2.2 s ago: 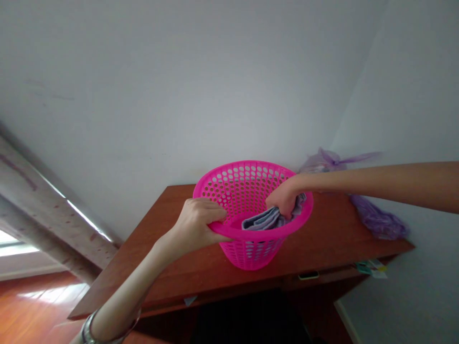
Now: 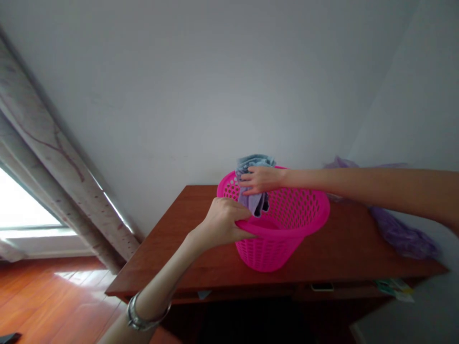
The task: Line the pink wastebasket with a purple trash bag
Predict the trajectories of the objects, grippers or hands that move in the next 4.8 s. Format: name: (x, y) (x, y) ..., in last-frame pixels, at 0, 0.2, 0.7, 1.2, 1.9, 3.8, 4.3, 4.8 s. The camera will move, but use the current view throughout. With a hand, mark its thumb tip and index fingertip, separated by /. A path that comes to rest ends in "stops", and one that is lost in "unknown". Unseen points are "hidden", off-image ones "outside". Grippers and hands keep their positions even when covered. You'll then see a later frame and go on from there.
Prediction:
pink perforated wastebasket: (271, 218) (269, 217) (270, 218) (266, 211) (265, 211) (275, 217) stops
light blue patterned cloth: (255, 183) (288, 186) (293, 206) (298, 225) hidden (336, 254) (372, 223) (378, 226)
empty purple trash bag: (404, 236) (404, 236) (404, 236) (404, 236) (404, 236) (404, 236) (404, 236) (421, 234)
left hand: (262, 230)/(235, 228) (262, 230)/(235, 227) (261, 230)/(236, 230) (259, 229)/(236, 230) (264, 227)/(240, 228) (263, 227)/(240, 227) (254, 224)/(236, 227) (257, 225)/(240, 226)
right hand: (253, 191)/(248, 193) (291, 186)/(293, 183) unknown

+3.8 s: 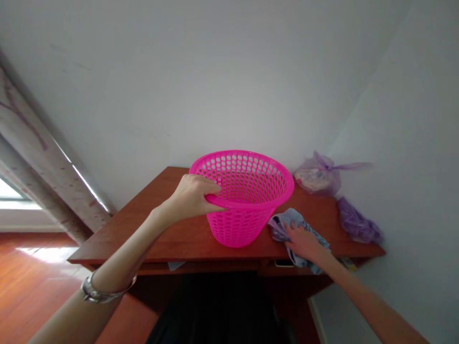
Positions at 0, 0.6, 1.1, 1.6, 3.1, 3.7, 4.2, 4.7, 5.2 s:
pink perforated wastebasket: (240, 197) (241, 195) (240, 196) (243, 205) (242, 215) stops
light blue patterned cloth: (299, 237) (337, 214) (340, 217) stops
empty purple trash bag: (358, 223) (358, 223) (368, 221) (383, 220) hidden hidden hidden hidden hidden
left hand: (228, 205)/(206, 204) (221, 202)/(202, 203) (224, 204)/(206, 203) (226, 218)/(229, 198) unknown
right hand: (292, 236)/(288, 220) (314, 202)/(325, 203) unknown

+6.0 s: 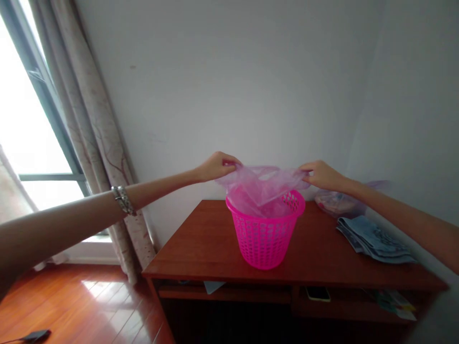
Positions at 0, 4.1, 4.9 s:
empty purple trash bag: (264, 189) hidden (267, 220)

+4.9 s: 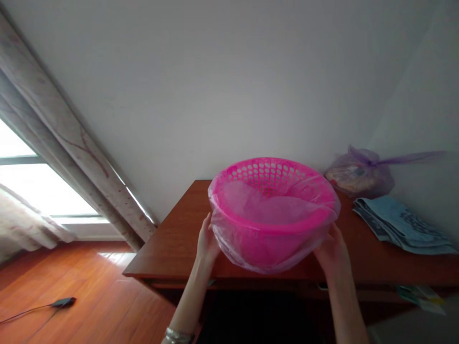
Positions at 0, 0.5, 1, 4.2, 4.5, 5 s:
left hand: (217, 216)/(220, 216) (224, 243)/(222, 236) (227, 249)/(225, 247) (221, 212)/(222, 213) (219, 229)/(224, 229) (233, 245)/(234, 248)
right hand: (326, 223)/(319, 218) (321, 251)/(322, 247) (313, 250)/(315, 247) (309, 218)/(311, 210) (318, 227)/(313, 225) (317, 260)/(314, 250)

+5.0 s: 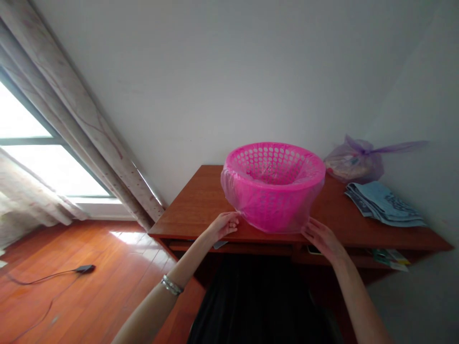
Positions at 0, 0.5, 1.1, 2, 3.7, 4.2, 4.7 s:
empty purple trash bag: (273, 185) (271, 185) (272, 179) (275, 171) (272, 162) (273, 159) (273, 158)
left hand: (238, 214)/(239, 216) (227, 213)/(229, 211) (227, 211)/(231, 195) (240, 186)/(243, 185) (223, 148)/(234, 148) (232, 147)/(234, 141) (232, 152)/(238, 144)
right hand: (307, 224)/(306, 219) (310, 226)/(309, 223) (329, 208)/(328, 205) (321, 188)/(333, 171) unknown

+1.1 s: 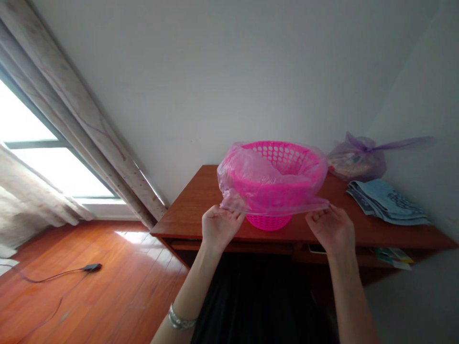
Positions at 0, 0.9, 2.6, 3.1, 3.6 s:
empty purple trash bag: (271, 178) (273, 170) (272, 160) (273, 157) (272, 156)
left hand: (225, 210)/(230, 194) (238, 185)/(240, 184) (222, 148)/(233, 147) (231, 146)/(233, 141) (231, 151)/(237, 143)
right hand: (329, 207)/(328, 204) (319, 187)/(331, 169) unknown

